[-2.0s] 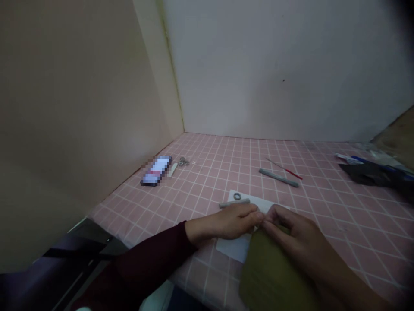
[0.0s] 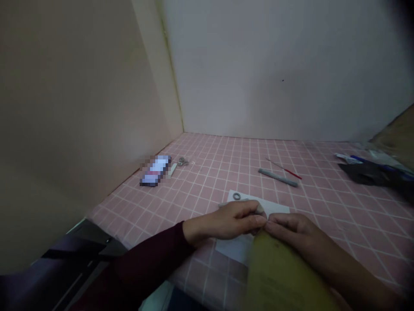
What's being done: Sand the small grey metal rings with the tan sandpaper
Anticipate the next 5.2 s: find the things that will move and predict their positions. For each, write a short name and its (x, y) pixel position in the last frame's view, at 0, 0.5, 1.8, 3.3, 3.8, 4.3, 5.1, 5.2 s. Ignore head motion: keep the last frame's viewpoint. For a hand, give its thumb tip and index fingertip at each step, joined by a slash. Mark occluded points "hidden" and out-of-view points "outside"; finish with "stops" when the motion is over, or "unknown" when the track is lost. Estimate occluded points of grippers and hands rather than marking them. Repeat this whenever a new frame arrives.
tan sandpaper sheet: (281, 275) (297, 275) (268, 275) (282, 274) (268, 272) (306, 274) stops
left hand: (269, 223)/(261, 227) (270, 223)/(265, 223) (267, 224)/(255, 226) (268, 221)/(262, 222) (269, 219)/(253, 224) (272, 227)/(268, 223) stops
right hand: (258, 228)/(267, 241) (260, 223)/(263, 238) (255, 225)/(273, 242) (258, 221)/(262, 238) (259, 222)/(264, 227) (265, 219)/(263, 225) (262, 221)/(251, 228) (263, 220)/(251, 228)

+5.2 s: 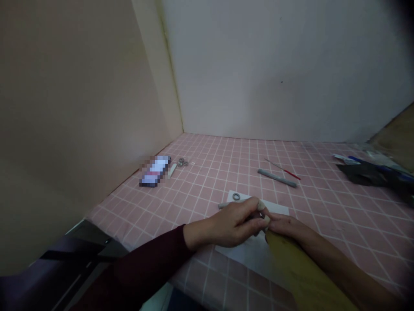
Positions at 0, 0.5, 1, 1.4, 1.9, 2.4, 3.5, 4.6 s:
tan sandpaper sheet: (304, 273) (301, 275) (290, 276) (290, 277) (277, 276) (284, 277) (273, 278) (269, 277)
left hand: (270, 223)/(268, 223) (270, 227)/(266, 225) (269, 223)/(265, 222) (268, 226)/(261, 224) (266, 226)/(257, 227) (270, 229)/(262, 225) (270, 228)/(258, 227) (267, 230)/(255, 229)
right hand: (262, 221)/(250, 228) (260, 225)/(260, 236) (259, 223)/(259, 236) (258, 225)/(262, 238) (256, 228)/(270, 239) (260, 228)/(261, 236) (256, 230)/(271, 243) (254, 229)/(274, 243)

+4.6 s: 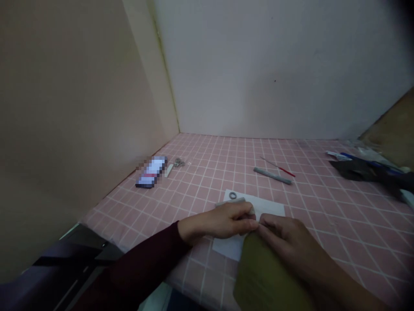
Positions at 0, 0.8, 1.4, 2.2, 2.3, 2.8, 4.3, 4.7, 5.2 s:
tan sandpaper sheet: (265, 275) (264, 274) (309, 306) (303, 307) (295, 304) (271, 282) (275, 283) (283, 301) (273, 287)
left hand: (262, 228)/(250, 227) (264, 226)/(253, 227) (265, 223)/(259, 224) (264, 221)/(258, 223) (265, 222)/(257, 224) (267, 223)/(253, 225) (266, 225)/(255, 224) (264, 221)/(255, 225) (263, 219)/(254, 222)
right hand: (250, 227)/(269, 240) (253, 228)/(270, 241) (258, 226)/(259, 238) (256, 224)/(263, 237) (256, 224)/(264, 237) (255, 223)/(272, 239) (253, 225)/(263, 241) (255, 223)/(267, 237) (258, 222)/(265, 232)

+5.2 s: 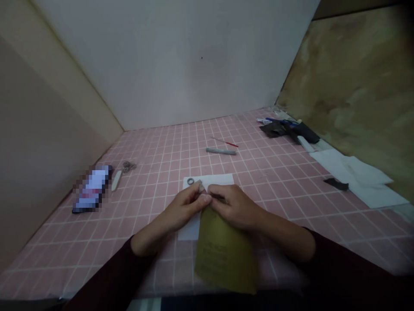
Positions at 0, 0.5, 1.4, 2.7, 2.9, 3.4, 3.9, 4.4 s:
tan sandpaper sheet: (225, 249) (225, 252) (220, 252) (229, 249) (231, 249) (230, 244) (237, 250) (240, 251)
small grey metal ring: hidden (200, 196) hidden (202, 187) (203, 188) (204, 192) (205, 197) (206, 196)
left hand: (210, 195)/(205, 201) (202, 186)/(202, 194) (203, 185)/(210, 195) (203, 190)/(207, 189) (205, 193)/(209, 191) (208, 198)/(205, 204) stops
right hand: (209, 200)/(214, 206) (204, 200)/(211, 201) (199, 204)/(198, 203) (204, 192)/(212, 195) (204, 192)/(213, 194) (209, 199)/(217, 201) stops

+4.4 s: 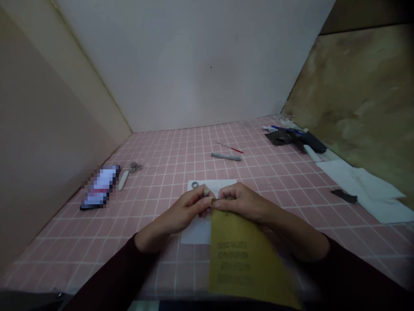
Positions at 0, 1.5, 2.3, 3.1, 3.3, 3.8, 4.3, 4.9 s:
tan sandpaper sheet: (245, 257) (229, 245) (238, 256) (238, 264) (230, 253) (236, 264) (236, 263) (231, 251)

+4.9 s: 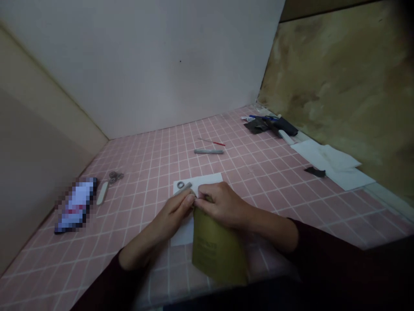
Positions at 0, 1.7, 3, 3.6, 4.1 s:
tan sandpaper sheet: (218, 245) (218, 248) (224, 225) (212, 239) (217, 245)
right hand: (196, 202)/(207, 205) (199, 203)/(201, 202) (194, 201)/(202, 212) (196, 201)/(209, 206) (197, 203)/(206, 203)

